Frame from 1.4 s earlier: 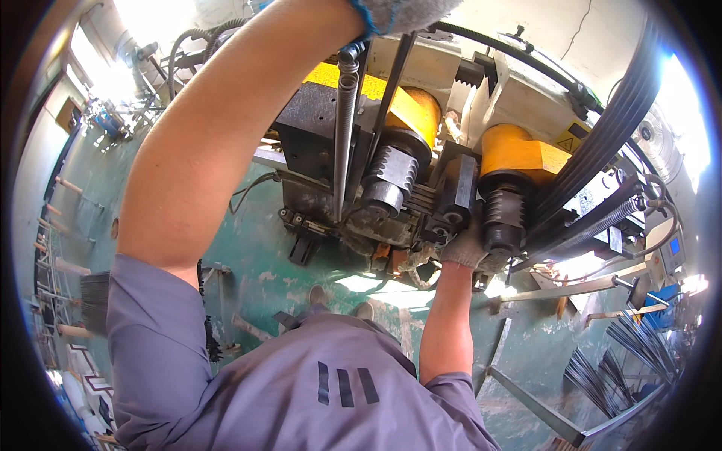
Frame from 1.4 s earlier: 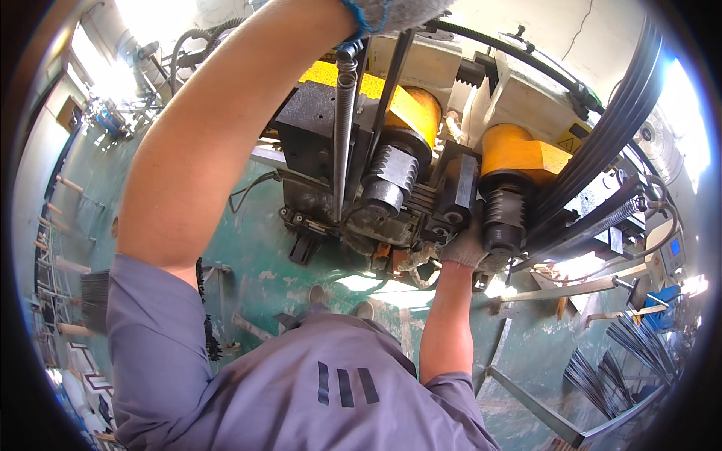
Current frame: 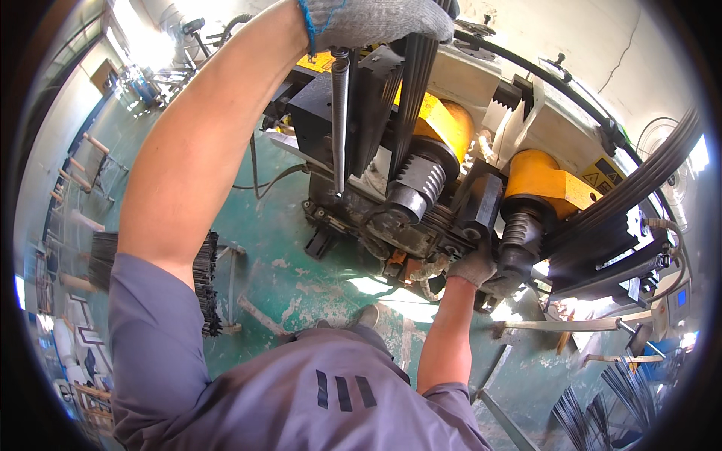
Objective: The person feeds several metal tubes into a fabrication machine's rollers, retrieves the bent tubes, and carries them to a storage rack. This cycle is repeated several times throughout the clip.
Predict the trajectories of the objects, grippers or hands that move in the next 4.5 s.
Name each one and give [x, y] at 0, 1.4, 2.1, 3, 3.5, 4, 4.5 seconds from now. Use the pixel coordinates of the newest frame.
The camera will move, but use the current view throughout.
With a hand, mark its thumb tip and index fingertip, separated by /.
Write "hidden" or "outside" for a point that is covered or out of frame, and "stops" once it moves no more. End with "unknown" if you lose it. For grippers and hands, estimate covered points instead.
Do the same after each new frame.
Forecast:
bundle of metal tubes: [444, 220] [182, 402] hidden hidden hidden hidden hidden
left hand: [442, 35]/[411, 42] outside unknown
right hand: [481, 237]/[477, 228] [151, 292]/[161, 282] unknown

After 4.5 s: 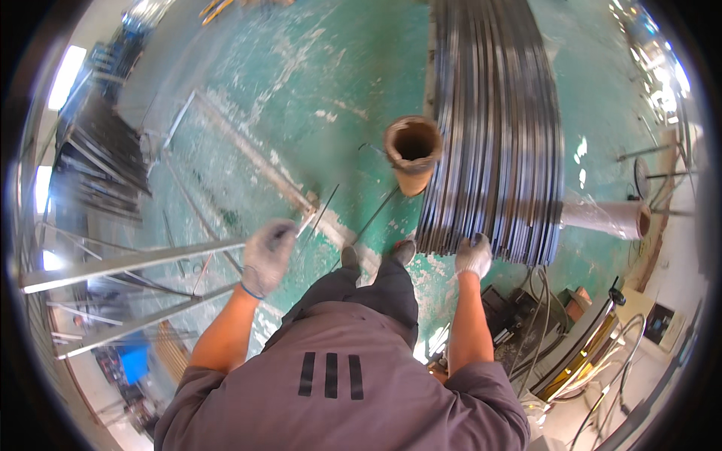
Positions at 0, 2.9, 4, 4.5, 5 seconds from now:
single U-shaped metal tube: [375, 216] [386, 155] [168, 165] hidden [37, 253]
left hand: [289, 234]/[291, 228] [170, 247]/[166, 243] [168, 298]/[172, 294] [79, 363]/[80, 356] [78, 321]/[78, 318]
right hand: [465, 238]/[475, 237] [339, 198]/[340, 196] [210, 296]/[214, 291] [139, 304]/[124, 300] [215, 292]/[211, 285]

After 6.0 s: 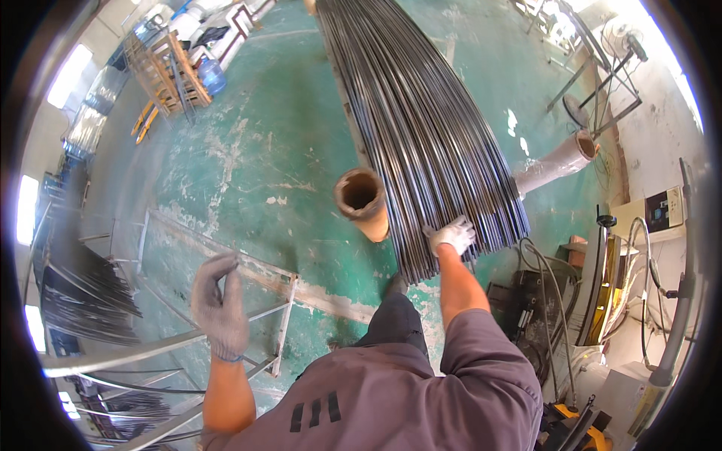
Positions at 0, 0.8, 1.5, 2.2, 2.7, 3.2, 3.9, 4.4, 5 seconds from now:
bundle of metal tubes: hidden hidden hidden [438, 325] [528, 414] [560, 432] [565, 433] stops
left hand: [233, 276]/[230, 264] [365, 229]/[370, 219] [381, 259]/[387, 256] [459, 284]/[458, 288] [572, 388]/[575, 386] [621, 349]/[623, 347] [625, 297]/[623, 303] [629, 324]/[625, 333] [623, 333]/[620, 339]
right hand: [431, 230]/[468, 218] [425, 241]/[433, 240] [442, 253]/[461, 254] outside outside outside outside [536, 449]/[534, 449] outside

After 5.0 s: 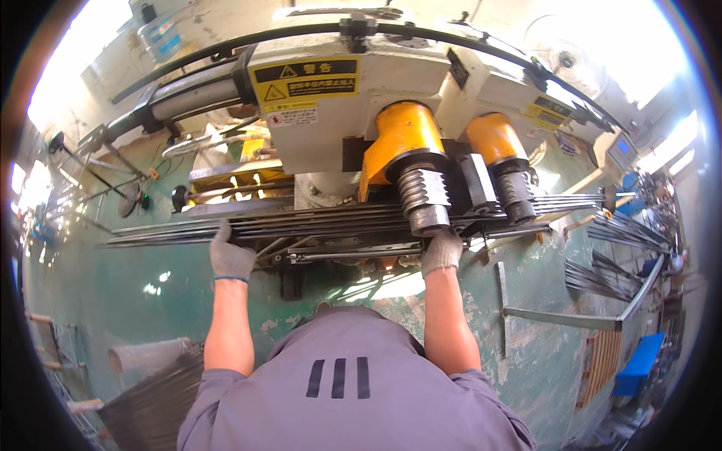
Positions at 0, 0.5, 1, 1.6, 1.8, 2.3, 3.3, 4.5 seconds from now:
bundle of metal tubes: [372, 223] [358, 223] [358, 223] [286, 236] [230, 236] [181, 235] [212, 234] [391, 214]
left hand: [223, 221]/[234, 213] [243, 219]/[250, 213] [246, 217]/[251, 213] [168, 243]/[179, 232] [127, 247]/[136, 238] [107, 241]/[110, 242] [125, 239]/[130, 231] [231, 292]/[231, 292]
right hand: [440, 224]/[437, 214] [441, 242]/[438, 241] [448, 262]/[445, 263] [434, 276]/[432, 281] [428, 297]/[428, 302] [396, 317]/[395, 323] [403, 323]/[399, 330] [410, 311]/[409, 314]

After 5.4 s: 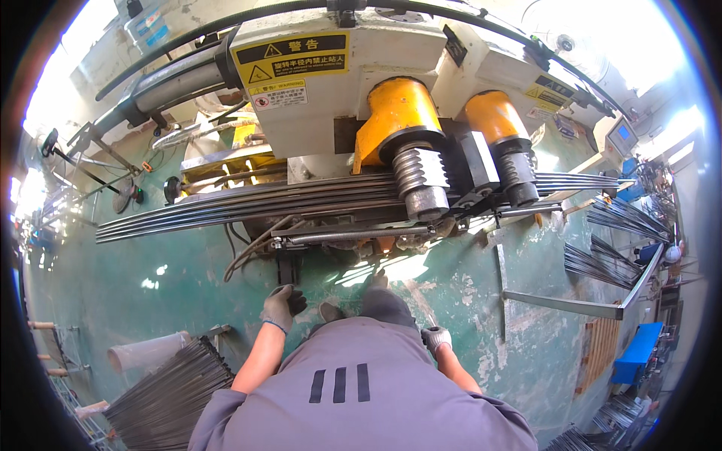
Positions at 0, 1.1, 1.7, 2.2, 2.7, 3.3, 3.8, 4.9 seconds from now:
bundle of metal tubes: [389, 194] [447, 186] [453, 189] [444, 186] [451, 186] [454, 186] [447, 187] [447, 193]
left hand: [286, 286]/[289, 285] [158, 143]/[174, 116] outside [524, 31]/[512, 19] [534, 22]/[519, 8] [563, 12]/[535, 2] [477, 4]/outside [514, 8]/[470, 27]
right hand: [422, 330]/[422, 332] [491, 188]/[481, 182] [485, 169]/[480, 162] [478, 170]/[474, 162] [482, 169]/[480, 160] [480, 170]/[476, 161] [463, 183]/[457, 175] [459, 183]/[452, 177]

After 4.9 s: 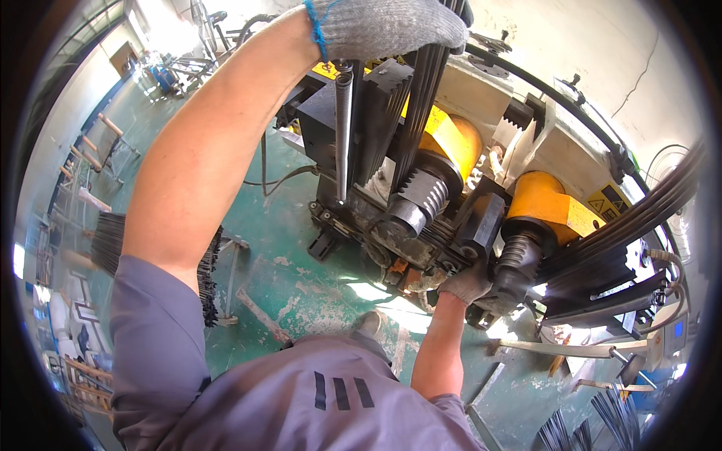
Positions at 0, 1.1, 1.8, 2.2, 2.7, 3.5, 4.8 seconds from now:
bundle of metal tubes: [442, 235] [197, 332] [121, 415] [121, 421] hidden [90, 400] hidden
left hand: [471, 29]/[434, 48] [91, 367]/[85, 364] unknown
right hand: [481, 253]/[481, 246] [261, 235]/[273, 225] [91, 317]/[78, 303] [78, 351]/[65, 337] unknown

